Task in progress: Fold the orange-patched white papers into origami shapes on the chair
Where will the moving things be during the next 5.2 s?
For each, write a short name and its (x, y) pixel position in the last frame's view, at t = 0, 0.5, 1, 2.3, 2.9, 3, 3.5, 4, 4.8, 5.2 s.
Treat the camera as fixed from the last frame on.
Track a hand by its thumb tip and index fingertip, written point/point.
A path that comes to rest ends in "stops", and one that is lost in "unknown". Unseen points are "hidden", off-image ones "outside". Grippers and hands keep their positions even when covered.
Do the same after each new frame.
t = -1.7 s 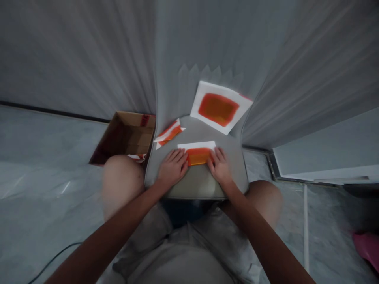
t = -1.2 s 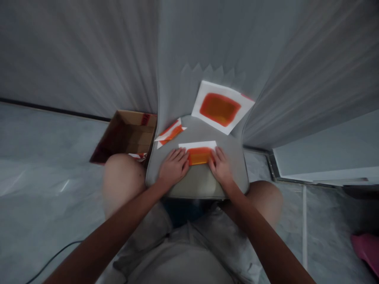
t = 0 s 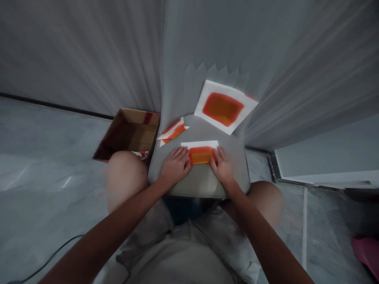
left hand: (189, 160)/(191, 150) (188, 162)/(191, 150) (187, 164)/(190, 151) (187, 161)/(189, 150) (211, 179)/(210, 163) (202, 180)/(202, 163) (192, 181)/(193, 164) (191, 181)/(192, 164) (227, 188)/(229, 171) (221, 182)/(217, 165)
right hand: (212, 158)/(212, 149) (213, 158)/(213, 149) (185, 167)/(188, 154) (211, 162)/(221, 153) (212, 163)/(221, 153) (211, 162)/(221, 153) (201, 171)/(203, 158) (223, 170)/(225, 161) stops

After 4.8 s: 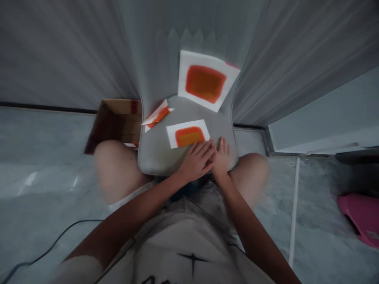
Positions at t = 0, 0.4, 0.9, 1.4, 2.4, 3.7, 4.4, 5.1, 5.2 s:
folded white paper with orange patch: (188, 134) (188, 134) (188, 134) (188, 134) (188, 134) (191, 134) (191, 137) (187, 162) (189, 155)
left hand: (212, 164)/(214, 147) (207, 159)/(203, 144) (185, 161)/(181, 146) (184, 163)/(179, 147) (182, 164)/(179, 148) (179, 163)/(173, 147) (182, 152)/(185, 141) (174, 172)/(183, 166) (175, 162)/(182, 157)
right hand: (209, 149)/(211, 139) (208, 148)/(211, 139) (209, 148)/(211, 139) (209, 148)/(211, 139) (210, 147)/(211, 140) (209, 133)/(206, 132) (199, 148)/(204, 134) (204, 172)/(195, 167) (205, 164)/(197, 158)

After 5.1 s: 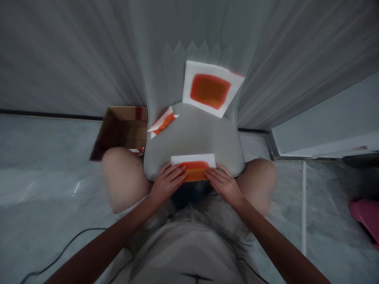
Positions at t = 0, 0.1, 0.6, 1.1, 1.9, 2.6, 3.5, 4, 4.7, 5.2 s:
folded white paper with orange patch: (194, 168) (196, 160) (196, 138) (196, 135) stops
left hand: (181, 178)/(190, 172) (182, 168)/(189, 163) (184, 148)/(187, 144) (183, 135)/(186, 128) (190, 142)/(192, 134) (191, 142)/(192, 133) (191, 142)/(192, 133) (191, 142)/(191, 133) (193, 143)/(191, 132) (194, 144)/(191, 133)
right hand: (211, 178)/(202, 172) (213, 169)/(204, 164) (208, 147)/(204, 145) (206, 130)/(209, 125) (203, 137)/(204, 131) stops

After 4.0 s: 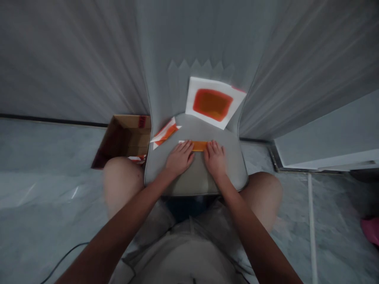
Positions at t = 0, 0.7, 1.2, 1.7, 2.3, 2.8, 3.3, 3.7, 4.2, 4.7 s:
left hand: (194, 154)/(194, 144) (196, 155)/(194, 143) (196, 156)/(194, 144) (194, 157)/(194, 145) (195, 157)/(194, 144) (196, 156)/(192, 141) (193, 153)/(184, 139) (211, 171)/(210, 155) (196, 162)/(191, 149) (190, 163)/(186, 150)
right hand: (206, 150)/(208, 142) (206, 150)/(207, 143) (206, 150)/(209, 142) (194, 154)/(198, 144) (200, 157)/(207, 145) (200, 156)/(209, 144) (203, 154)/(209, 143) (208, 157)/(209, 145) (204, 155)/(209, 144) (193, 158)/(196, 146)

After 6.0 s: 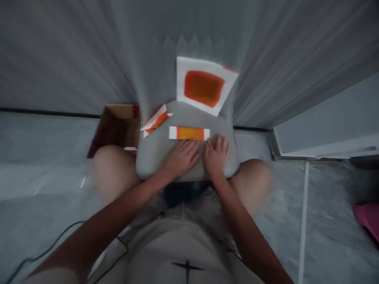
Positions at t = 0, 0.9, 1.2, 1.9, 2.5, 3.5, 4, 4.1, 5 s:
folded white paper with orange patch: (189, 133) (189, 133) (189, 136) (189, 135) (191, 136) (191, 138) (196, 143) (196, 144) (193, 143)
left hand: (196, 156)/(197, 143) (180, 152)/(175, 139) (179, 153)/(175, 140) (190, 147)/(190, 133) (183, 145)/(175, 132) (179, 146)/(171, 131) (181, 148)/(180, 138) (180, 147)/(179, 138) (179, 145)/(177, 133)
right hand: (208, 148)/(208, 139) (205, 147)/(207, 140) (177, 143)/(184, 132) (194, 142)/(203, 131) (193, 137)/(198, 127) (198, 145)/(193, 144) (202, 154)/(199, 149) (202, 154)/(200, 149) (203, 148)/(206, 139)

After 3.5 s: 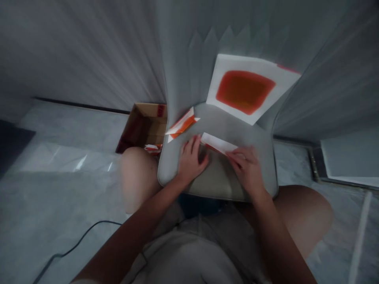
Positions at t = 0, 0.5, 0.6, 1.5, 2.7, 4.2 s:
folded white paper with orange patch: (221, 147) (228, 153) (228, 154) (223, 152) (224, 152) (227, 158)
left hand: (207, 154)/(200, 136) (210, 158)/(209, 146) (209, 157)/(208, 145) (208, 154)/(207, 139) (209, 151)/(201, 138) (209, 171)/(213, 158)
right hand: (230, 157)/(224, 154) (234, 169)/(230, 161) (234, 168)/(231, 160) (234, 160)/(238, 148) (246, 151)/(240, 150) (231, 172)/(226, 162)

